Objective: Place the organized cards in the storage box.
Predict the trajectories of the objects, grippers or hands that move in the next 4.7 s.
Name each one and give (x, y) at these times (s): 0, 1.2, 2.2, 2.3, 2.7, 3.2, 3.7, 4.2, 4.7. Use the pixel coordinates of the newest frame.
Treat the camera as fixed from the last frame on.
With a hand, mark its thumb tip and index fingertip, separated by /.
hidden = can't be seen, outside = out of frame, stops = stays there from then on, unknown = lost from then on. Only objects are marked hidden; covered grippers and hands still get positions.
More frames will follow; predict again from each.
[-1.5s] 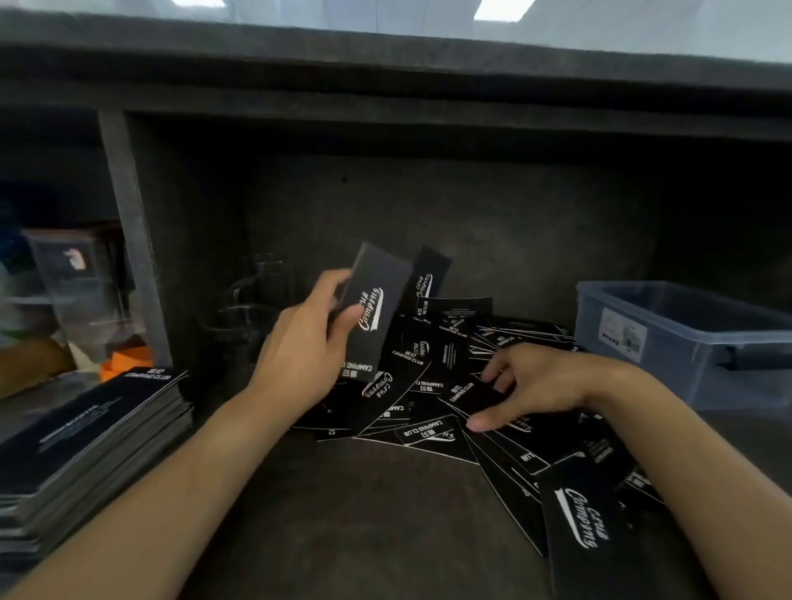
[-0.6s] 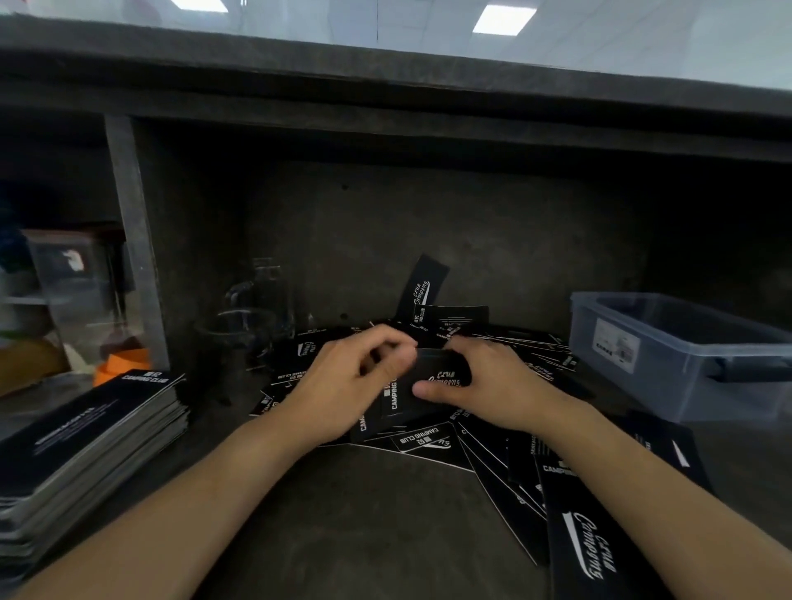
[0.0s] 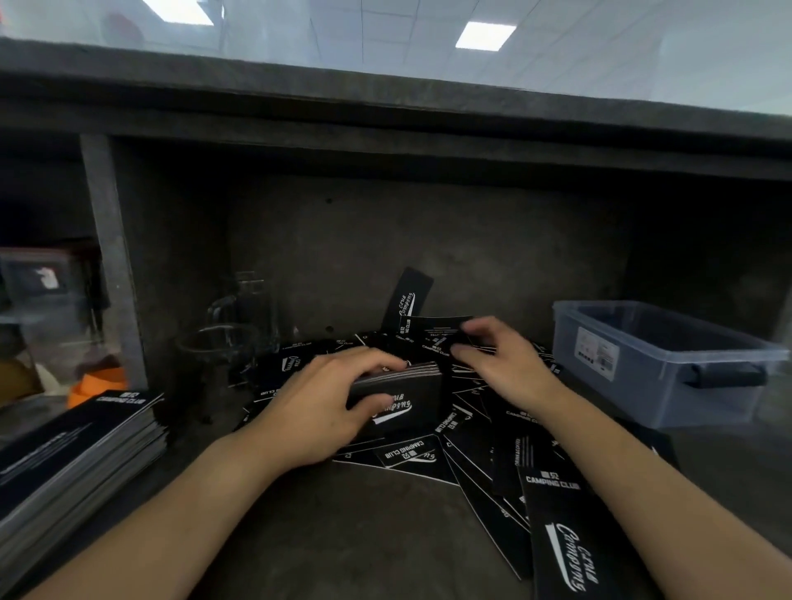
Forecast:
stack of black cards: (396, 398) (398, 403) (387, 414) (387, 415) (388, 411) (385, 412) (386, 413) (394, 412) (386, 406)
left hand: (394, 396)/(405, 358) (400, 414)/(411, 349) (380, 426)/(386, 402) (381, 429)/(388, 405) (380, 430)/(399, 368) (378, 431)/(390, 376) (378, 427)/(363, 402) (386, 430)/(387, 373) (377, 416)/(382, 380)
right hand: (454, 353)/(460, 329) (437, 321)/(403, 341) (452, 342)/(446, 328) (451, 340)/(441, 327) (433, 336)/(402, 357) (433, 383)/(433, 386) (458, 362)/(460, 365) (438, 382)/(435, 407) (430, 373)/(419, 369)

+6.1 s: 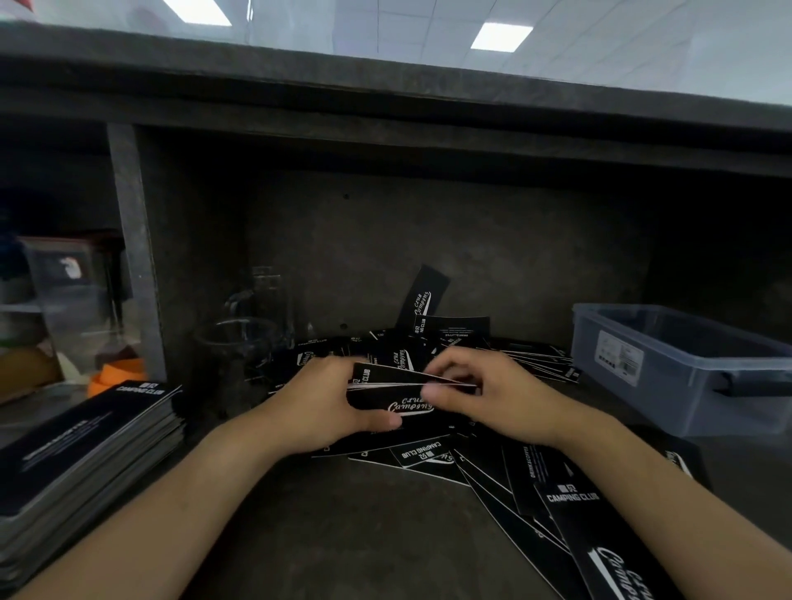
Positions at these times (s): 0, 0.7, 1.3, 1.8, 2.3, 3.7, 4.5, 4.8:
stack of black cards: (406, 402) (486, 363) (499, 378) (498, 379) (498, 360) (510, 359) (473, 408) (467, 418)
left hand: (399, 424)/(392, 383) (349, 422)/(345, 363) (360, 354)/(368, 352) (359, 352)/(374, 312) (392, 413)/(371, 357) (406, 402)/(368, 342) (380, 389)/(427, 365) (416, 377)/(446, 387)
right hand: (424, 381)/(420, 383) (501, 375)/(493, 365) (515, 386)/(504, 376) (513, 388)/(504, 373) (519, 380)/(525, 337) (530, 377)/(519, 352) (494, 424)/(491, 385) (475, 435)/(460, 393)

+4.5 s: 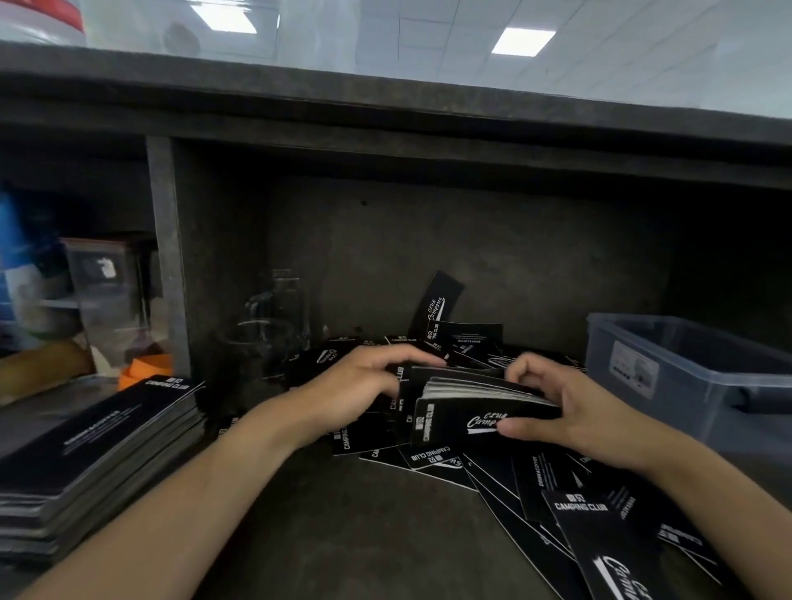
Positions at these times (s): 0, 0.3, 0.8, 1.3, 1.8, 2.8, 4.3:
black card: hidden hidden hidden (323, 326) (432, 365) hidden hidden
left hand: (392, 392)/(438, 370) (428, 382)/(456, 393) (365, 397)/(340, 367) (301, 327)/(328, 304) (390, 346)/(404, 350) (382, 374)/(382, 352) (411, 385)/(430, 357)
right hand: (504, 431)/(501, 392) (484, 441)/(471, 399) (498, 432)/(493, 416) (497, 430)/(494, 417) (496, 425)/(495, 408) (497, 442)/(474, 388) (495, 440)/(490, 412)

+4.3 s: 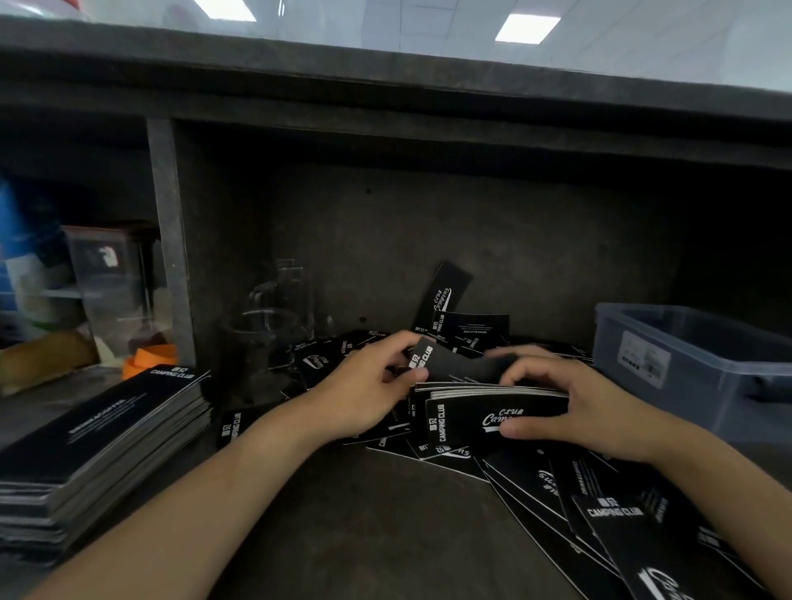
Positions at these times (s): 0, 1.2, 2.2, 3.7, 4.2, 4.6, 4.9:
stack of black cards: (493, 416) (491, 415) (519, 400) (514, 415) (502, 404) (480, 407) (470, 406)
black card with small print: hidden hidden hidden (435, 348) (474, 365) hidden hidden
left hand: (418, 375)/(437, 346) (397, 364)/(438, 335) (391, 434)/(374, 367) (397, 353)/(402, 347) (416, 358)/(433, 361) (428, 357)/(452, 365) (434, 362)/(456, 370)
right hand: (505, 430)/(499, 401) (504, 433)/(495, 396) (534, 414)/(522, 391) (528, 429)/(512, 397) (517, 425)/(496, 371) (502, 439)/(495, 374) (487, 420)/(490, 385)

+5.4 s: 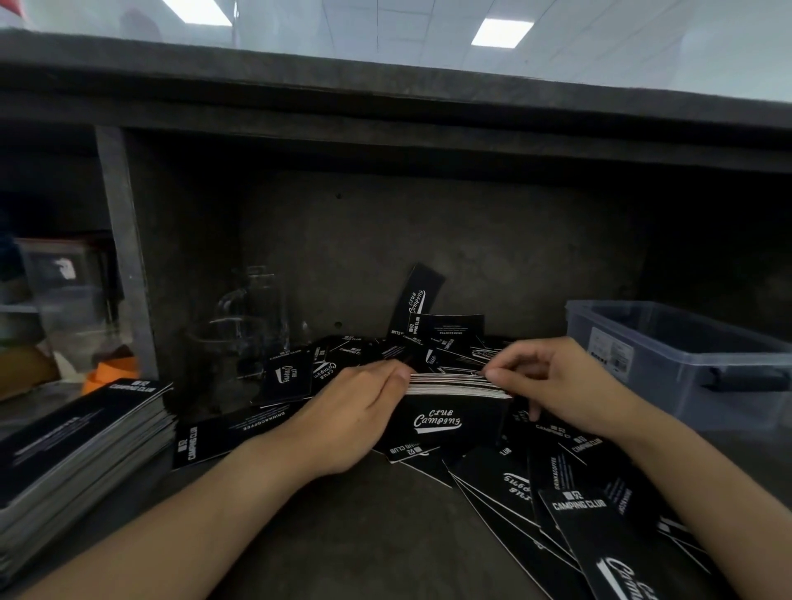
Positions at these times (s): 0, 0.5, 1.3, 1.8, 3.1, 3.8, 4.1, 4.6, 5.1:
stack of black cards: (439, 412) (436, 414) (440, 413) (438, 408) (424, 417) (421, 418) (411, 410) (410, 389) (421, 415)
black Camping Club logo card: (611, 553) (611, 553) (611, 553) (611, 553) (473, 358) hidden hidden hidden hidden
left hand: (405, 368)/(420, 389) (430, 402)/(410, 401) (431, 424)/(436, 327) (425, 422)/(434, 369) (410, 418)/(408, 386) (409, 432)/(415, 394) (400, 424)/(405, 388) (393, 403)/(403, 369) (407, 423)/(413, 385)
right hand: (491, 377)/(485, 376) (533, 326)/(530, 335) (492, 341)/(508, 387) (580, 507)/(554, 412) (495, 340)/(509, 333) (506, 455)/(500, 394) (518, 454)/(522, 376) (548, 336)/(562, 329) (511, 335)/(483, 355)

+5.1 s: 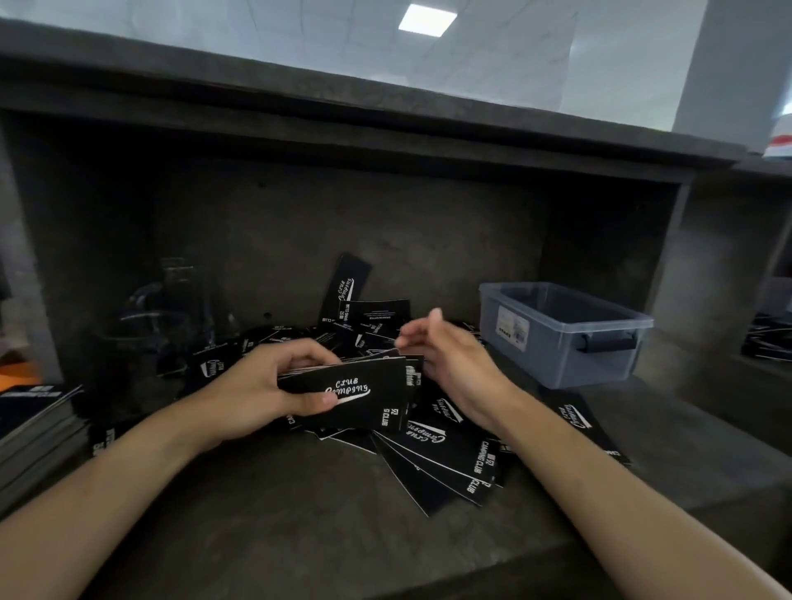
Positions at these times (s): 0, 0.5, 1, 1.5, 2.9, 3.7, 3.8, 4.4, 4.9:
black card with small print: hidden (548, 436) (505, 374) (346, 335) hidden hidden hidden hidden hidden
left hand: (333, 402)/(339, 367) (335, 396)/(355, 359) (335, 398)/(348, 368) (335, 406)/(327, 314) (338, 401)/(364, 350) (341, 402)/(367, 342) (342, 403)/(367, 350) (341, 402)/(363, 349) (344, 405)/(358, 339)
right hand: (425, 316)/(401, 336) (528, 463)/(547, 409) (496, 393)/(498, 372) (378, 329)/(365, 349) (432, 418)/(432, 384) (424, 324)/(414, 347) (450, 398)/(453, 366) (490, 417)/(500, 389) (399, 335)/(377, 368)

